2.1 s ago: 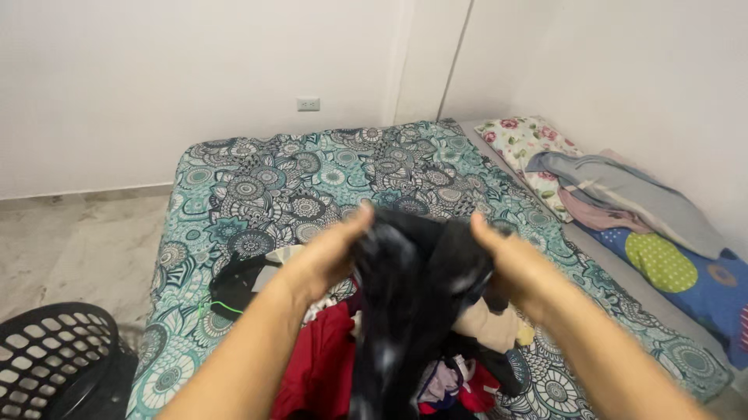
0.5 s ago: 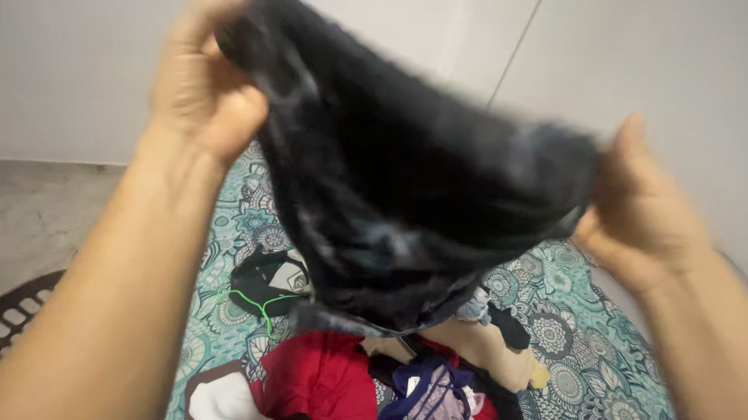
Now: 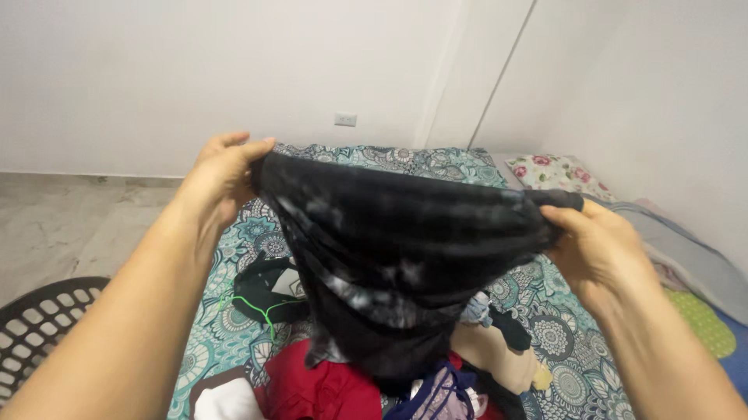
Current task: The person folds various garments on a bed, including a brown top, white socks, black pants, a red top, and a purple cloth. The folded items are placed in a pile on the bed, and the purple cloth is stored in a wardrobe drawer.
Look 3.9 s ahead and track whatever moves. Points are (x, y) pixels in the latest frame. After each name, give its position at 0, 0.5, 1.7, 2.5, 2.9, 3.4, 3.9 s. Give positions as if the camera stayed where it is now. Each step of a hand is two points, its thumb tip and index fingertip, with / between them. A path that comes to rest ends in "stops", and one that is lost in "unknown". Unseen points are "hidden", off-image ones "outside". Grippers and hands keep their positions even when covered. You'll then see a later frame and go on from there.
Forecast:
black and grey tie-dye garment: (392, 257) (372, 264) (439, 296) (411, 262) (421, 288) (395, 312) (398, 344)
left hand: (271, 141)/(261, 132) (257, 150)/(243, 141) (395, 252)/(397, 225) (416, 133)/(421, 142) (374, 171)/(360, 166) (379, 219)/(391, 236) (388, 300)/(394, 243)
right hand: (549, 205)/(547, 198) (542, 242)/(545, 229) (495, 222)/(492, 191) (475, 228)/(461, 217) (485, 207)/(450, 215) (462, 251)/(434, 260) (454, 332)/(459, 299)

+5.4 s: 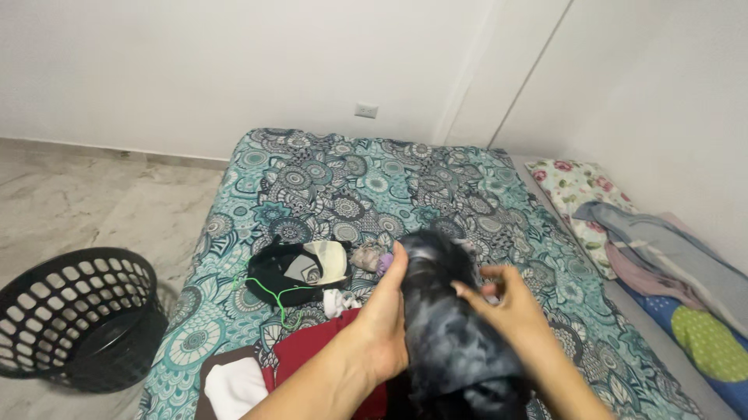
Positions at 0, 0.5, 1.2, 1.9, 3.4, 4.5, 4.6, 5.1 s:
black and grey tie-dye garment: (453, 333) (438, 304) (463, 343) (459, 365) outside outside stops
left hand: (393, 243)/(454, 279) (500, 325)/(453, 262) (465, 300)/(478, 304) (468, 319)/(472, 302) outside/(583, 418) (463, 381)/(455, 358) (467, 374)/(462, 353) (457, 350)/(452, 338)
right hand: (461, 279)/(479, 272) (496, 269)/(476, 270) (500, 279)/(475, 291) (495, 313)/(485, 298) outside outside (555, 419)/(544, 418) (543, 403)/(535, 406)

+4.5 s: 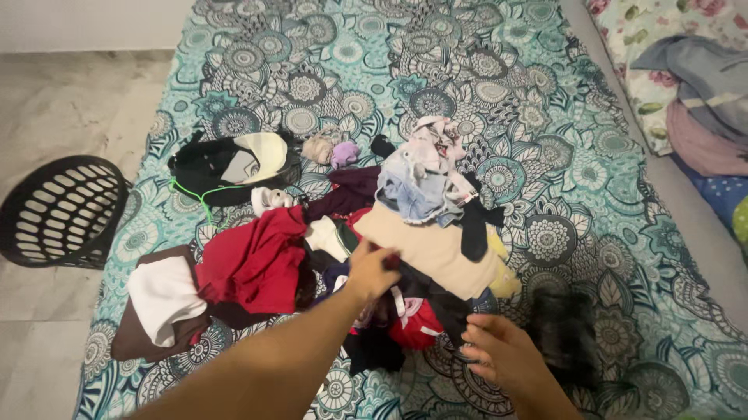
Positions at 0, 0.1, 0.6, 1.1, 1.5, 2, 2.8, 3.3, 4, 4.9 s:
red top: (255, 262) (255, 262) (255, 262) (255, 262) (242, 263) (222, 258) (148, 266) (213, 229) (207, 275) (239, 215)
left hand: (397, 277)/(394, 253) (405, 270)/(407, 248) (391, 246)/(394, 233) (112, 256)/(96, 265) (192, 267)/(189, 275) (168, 229)/(170, 224) outside (27, 179)/(41, 159) (115, 276)/(170, 252) outside/(45, 109)
right hand: (475, 329)/(474, 326) (466, 327)/(465, 321) (450, 310)/(453, 310) (343, 288)/(351, 290) (259, 307)/(269, 311) (252, 297)/(264, 299) (51, 220)/(105, 194) (206, 152)/(206, 151) (150, 220)/(164, 211) (253, 149)/(267, 151)

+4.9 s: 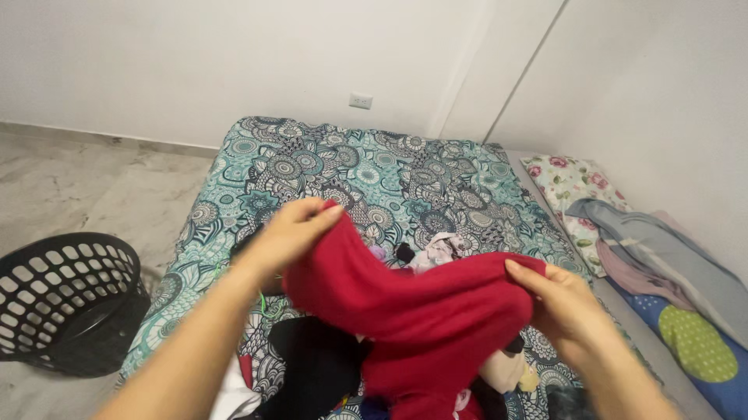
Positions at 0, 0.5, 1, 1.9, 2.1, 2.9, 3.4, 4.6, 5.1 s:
red top: (421, 309) (411, 332) (417, 321) (386, 298) (376, 353) (411, 353) (385, 354) (385, 378) (364, 368)
left hand: (340, 209)/(343, 220) (455, 247)/(463, 270) (389, 285)/(385, 262) (367, 245)/(391, 247) (359, 283)/(374, 290) (358, 318)/(388, 284) (442, 304)/(438, 302) (382, 366)/(396, 355) (343, 374)/(367, 369)
right hand: (517, 263)/(503, 264) (440, 287)/(440, 270) (479, 274)/(475, 268) (442, 276)/(417, 269) (435, 321)/(418, 314) (451, 348)/(450, 322) (431, 348)/(422, 315) (400, 341)/(395, 334) (384, 336)/(373, 328)

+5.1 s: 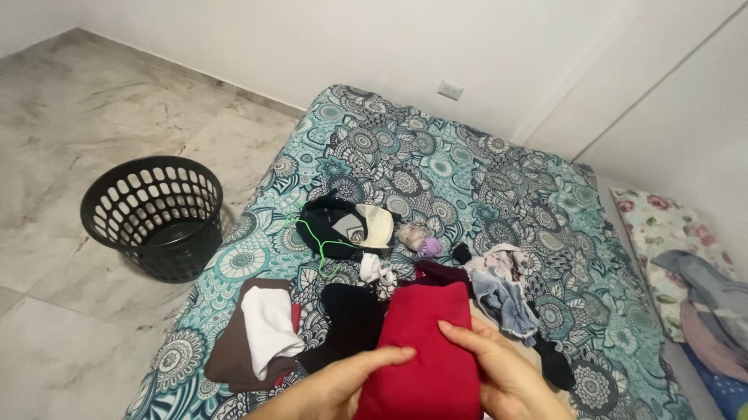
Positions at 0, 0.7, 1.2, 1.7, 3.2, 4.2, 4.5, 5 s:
red top: (425, 352) (276, 310) (259, 336) (261, 316) (287, 308) stops
plain black garment: (347, 323) (347, 323) (347, 323) (347, 323) (380, 318) (530, 337) (509, 324) (469, 362)
left hand: (407, 351)/(425, 354) (281, 296)/(271, 281) (254, 350)/(248, 325) (263, 313)/(237, 300) (380, 336)/(374, 329) (451, 318)/(482, 280) (393, 321)/(396, 304) (504, 291)/(515, 272)
right hand: (449, 328)/(436, 316) (443, 338)/(430, 340) (418, 343)/(412, 345) (426, 346)/(410, 345) outside (478, 329)/(472, 308) (498, 317)/(501, 306) (476, 347)/(485, 284)

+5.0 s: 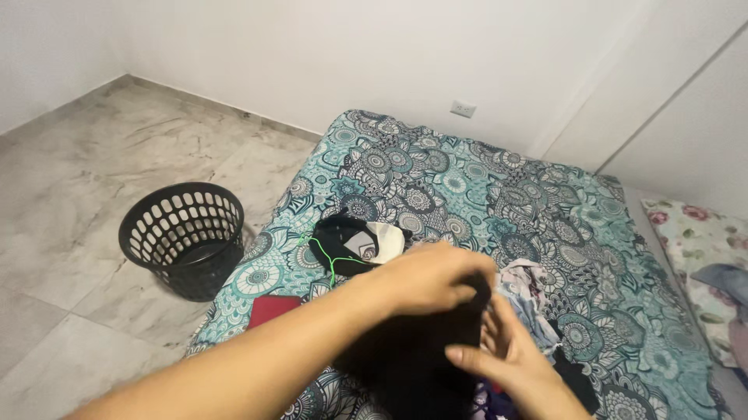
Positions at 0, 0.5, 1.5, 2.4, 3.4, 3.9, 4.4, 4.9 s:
plain black garment: (415, 356) (425, 344) (448, 361) (476, 340) (441, 345) (467, 346) (471, 328) (491, 352)
left hand: (476, 299)/(488, 280) (450, 289)/(444, 272) (469, 342)/(465, 340) (435, 284)/(446, 281) (385, 309)/(396, 291) (402, 265)/(407, 259) (489, 242)/(472, 257) (523, 294)/(525, 235)
right hand: (457, 356)/(469, 294) (495, 315)/(491, 290) (504, 321)/(494, 317) (547, 322)/(555, 319) (499, 326)/(500, 320) (524, 330)/(515, 331) (530, 268)/(526, 286) (533, 304)/(517, 277)

